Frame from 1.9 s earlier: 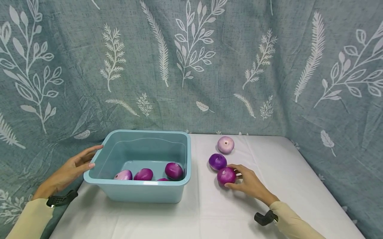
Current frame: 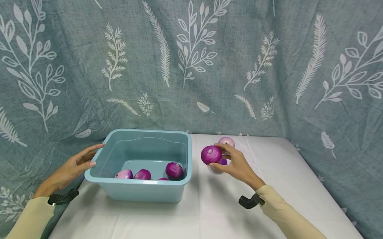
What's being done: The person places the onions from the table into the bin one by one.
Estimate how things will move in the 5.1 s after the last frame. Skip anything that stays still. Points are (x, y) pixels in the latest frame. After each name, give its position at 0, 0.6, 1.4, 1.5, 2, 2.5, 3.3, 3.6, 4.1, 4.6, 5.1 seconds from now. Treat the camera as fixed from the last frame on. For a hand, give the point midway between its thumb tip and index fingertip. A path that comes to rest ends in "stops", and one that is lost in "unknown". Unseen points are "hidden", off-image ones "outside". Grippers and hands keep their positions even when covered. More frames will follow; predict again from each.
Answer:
magenta onion: (211, 155) (204, 150) (190, 146) (187, 147) (177, 157) (170, 163) stops
right hand: (216, 154) (209, 149) (196, 145) (194, 146) (193, 149) (212, 146) (231, 144) (231, 143) (230, 143) (232, 143) (234, 143)

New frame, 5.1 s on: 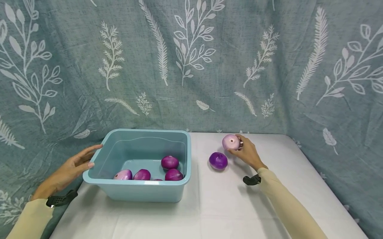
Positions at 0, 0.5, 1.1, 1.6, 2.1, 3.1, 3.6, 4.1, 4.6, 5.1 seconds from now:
pale pink onion: (231, 143) (230, 143) (228, 144) (223, 144) (216, 143) (199, 142) (190, 143) (181, 146) (174, 165) (174, 165)
right hand: (234, 141) (234, 142) (231, 143) (226, 143) (221, 142) (205, 141) (197, 143) (192, 145) (207, 146) (219, 152)

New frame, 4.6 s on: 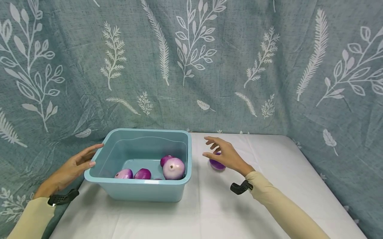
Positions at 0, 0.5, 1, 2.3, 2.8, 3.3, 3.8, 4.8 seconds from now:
dark purple onion: (218, 162) (218, 162) (219, 160) (220, 155) (217, 151) (215, 148) (211, 145) (196, 143)
right hand: (208, 145) (220, 152) (222, 158) (224, 153) (221, 150) (219, 147) (215, 144) (201, 142)

